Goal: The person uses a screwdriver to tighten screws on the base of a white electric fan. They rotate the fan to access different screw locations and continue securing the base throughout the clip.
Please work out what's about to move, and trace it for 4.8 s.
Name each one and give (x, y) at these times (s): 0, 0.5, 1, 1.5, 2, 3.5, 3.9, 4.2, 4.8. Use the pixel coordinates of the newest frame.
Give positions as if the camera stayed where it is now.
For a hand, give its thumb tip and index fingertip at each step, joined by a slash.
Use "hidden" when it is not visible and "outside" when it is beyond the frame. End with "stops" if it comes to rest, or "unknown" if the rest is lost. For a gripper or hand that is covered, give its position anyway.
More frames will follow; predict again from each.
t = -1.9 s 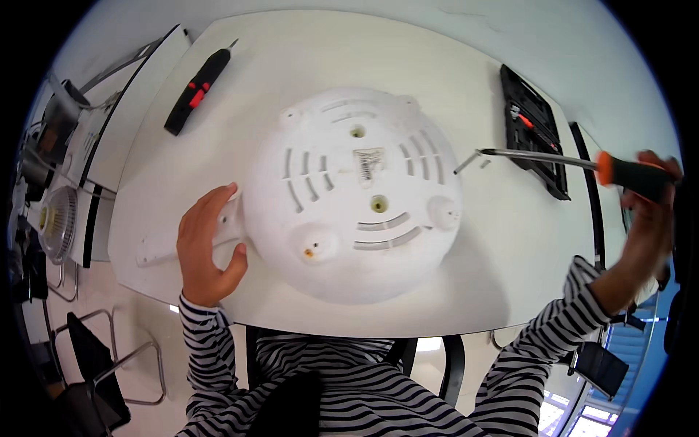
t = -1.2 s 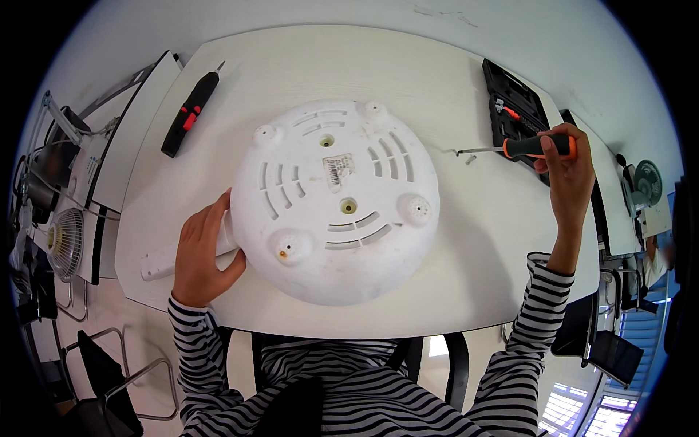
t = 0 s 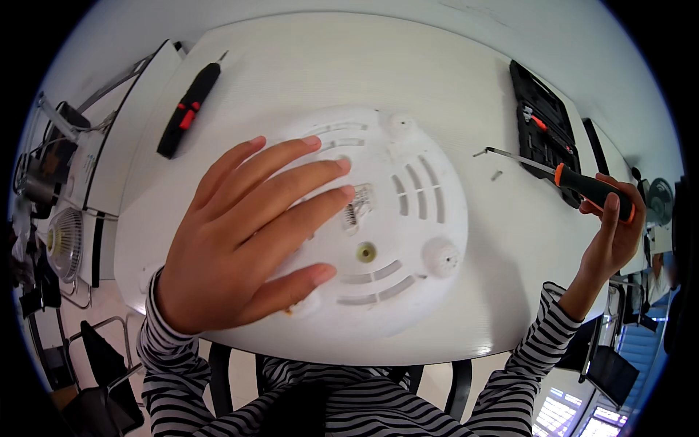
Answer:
orange and dark green screwdriver: (564, 176) (608, 207) (610, 183) (581, 193) (574, 218) hidden (608, 231) (595, 234) (628, 244)
long silver screw: (479, 153) (473, 154) (389, 45) hidden hidden (214, 188) (214, 188) (204, 208) (188, 247)
left hand: (317, 268)/(324, 197) (401, 243)/(426, 163) (408, 70)/(403, 96) (274, 152)/(278, 143) (215, 265)/(233, 210) (215, 157)/(203, 151) (238, 169)/(224, 159) (238, 179)/(236, 166) (170, 219)/(177, 204)
right hand: (613, 193)/(619, 178) (663, 267)/(670, 223) (662, 231)/(657, 196) (641, 221)/(632, 188) (666, 237)/(658, 175) unknown

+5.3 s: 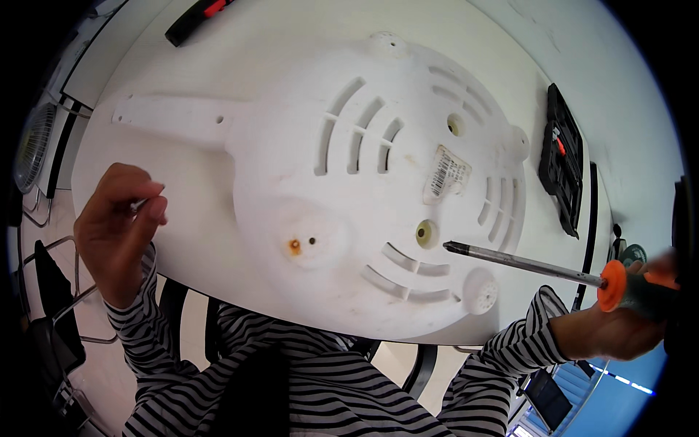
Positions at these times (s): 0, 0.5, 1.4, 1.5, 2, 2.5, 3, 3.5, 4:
white round appliance with long handle: (374, 186) (374, 186) (374, 186) (374, 186) (374, 186) (390, 168) (446, 190) (467, 209) (474, 209)
orange and dark green screwdriver: (609, 285) (624, 259) (632, 261) (614, 211) (530, 161) (527, 158) hidden hidden hidden
long silver screw: (139, 203) (185, 222) hidden hidden hidden hidden hidden hidden hidden
left hand: (159, 202)/(156, 188) (201, 217)/(212, 195) (199, 229)/(217, 232) (196, 227)/(212, 229) (152, 152)/(171, 131) (205, 130)/(192, 90) (260, 281)/(231, 238) (329, 353)/(328, 292) (351, 263)/(382, 231)

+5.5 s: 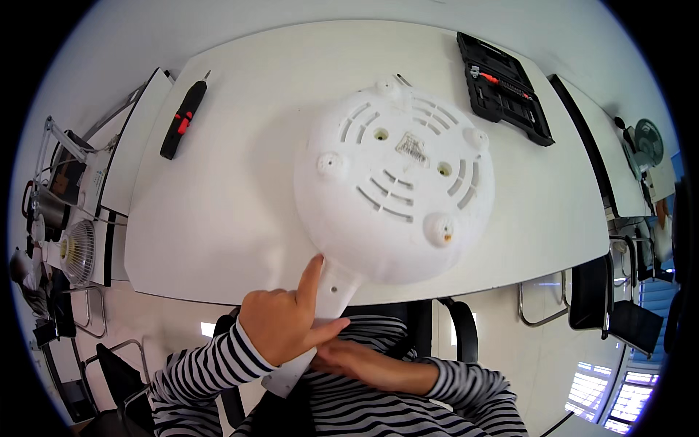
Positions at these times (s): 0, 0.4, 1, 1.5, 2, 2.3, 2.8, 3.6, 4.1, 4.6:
white round appliance with long handle: (391, 188) (391, 205) (384, 223) (374, 219) (374, 213) (375, 208) (373, 201) (348, 205) (302, 205) (296, 179)
orange and dark green screwdriver: (404, 81) (404, 81) (404, 81) (404, 81) (404, 81) (404, 81) (404, 81) (404, 81) (426, 99) (454, 78)
left hand: (343, 323)/(313, 257) (327, 327)/(302, 276) (292, 329)/(274, 286) (271, 322)/(259, 295) (278, 318)/(259, 285) (281, 315)/(263, 279) (285, 312)/(261, 276) (225, 266)/(217, 224) (208, 218)/(201, 179) (181, 226)/(186, 195)
right hand: (317, 348)/(305, 342) (499, 154)/(483, 116) (469, 172)/(455, 114) (470, 184)/(461, 118) (476, 196)/(454, 115) (453, 171)/(455, 112) (460, 174)/(448, 119) (454, 224)/(425, 162) (443, 143)/(441, 109) (486, 77)/(493, 65)

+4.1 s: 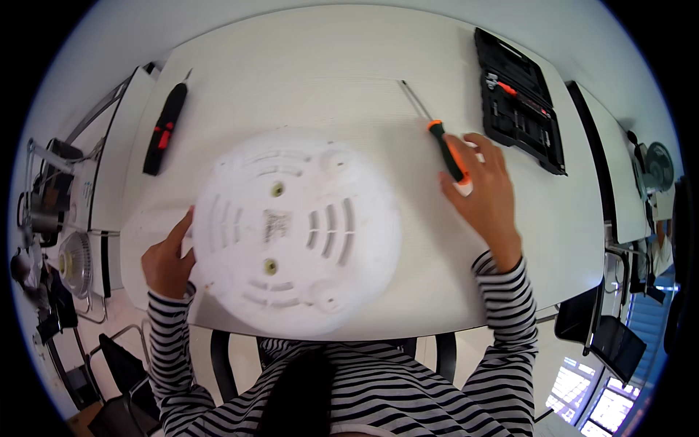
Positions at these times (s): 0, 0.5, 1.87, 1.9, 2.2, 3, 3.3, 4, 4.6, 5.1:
orange and dark green screwdriver: (436, 127) (481, 107) (536, 242) (530, 248) (571, 228) (555, 230) (550, 227) (520, 255) (542, 240) (540, 213)
long silver screw: hidden (177, 275) hidden hidden (256, 283) hidden hidden hidden (326, 273) (350, 256)
left hand: (198, 243)/(187, 206) (172, 284)/(171, 248) (263, 273)/(258, 248) (263, 272)/(262, 250) (254, 277)/(224, 249) (266, 297)/(228, 282) (268, 291)/(231, 285) (275, 314)/(259, 285) (221, 292)/(150, 263) (241, 304)/(206, 276)
right hand: (448, 175)/(452, 138) (513, 114)/(523, 99) unknown

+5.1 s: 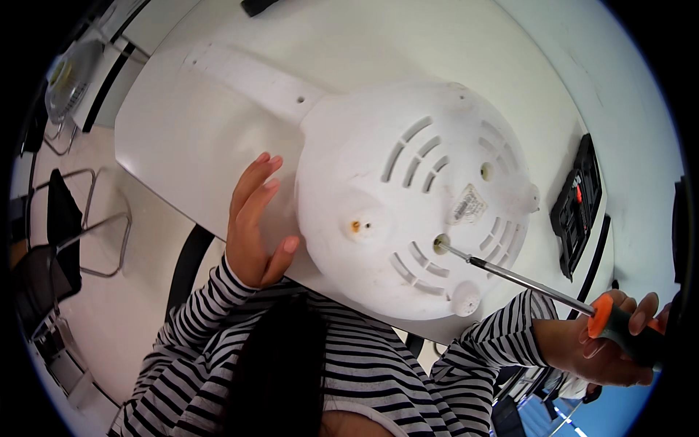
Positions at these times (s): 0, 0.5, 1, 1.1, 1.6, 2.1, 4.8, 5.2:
orange and dark green screwdriver: (598, 316) (621, 291) (594, 288) (593, 287) (582, 262) (568, 251) (573, 285) (570, 280)
long silver screw: (455, 252) (467, 239) (452, 240) (452, 241) hidden hidden hidden hidden
left hand: (300, 233)/(277, 177) (291, 226)/(277, 180) (296, 225)/(289, 182) (298, 224)/(291, 182) (286, 218)/(282, 177) unknown

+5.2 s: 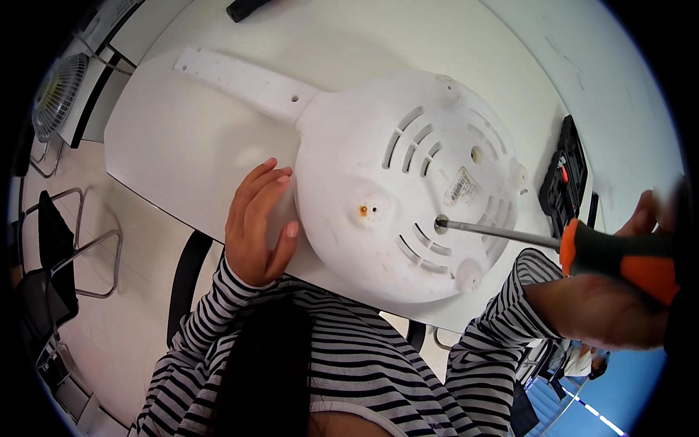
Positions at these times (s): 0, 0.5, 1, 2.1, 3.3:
orange and dark green screwdriver: (570, 247) (554, 255) (552, 271) (572, 260) (573, 265)
right hand: (648, 301)/(661, 270) (652, 316)/(668, 285) (648, 312)/(669, 283) unknown

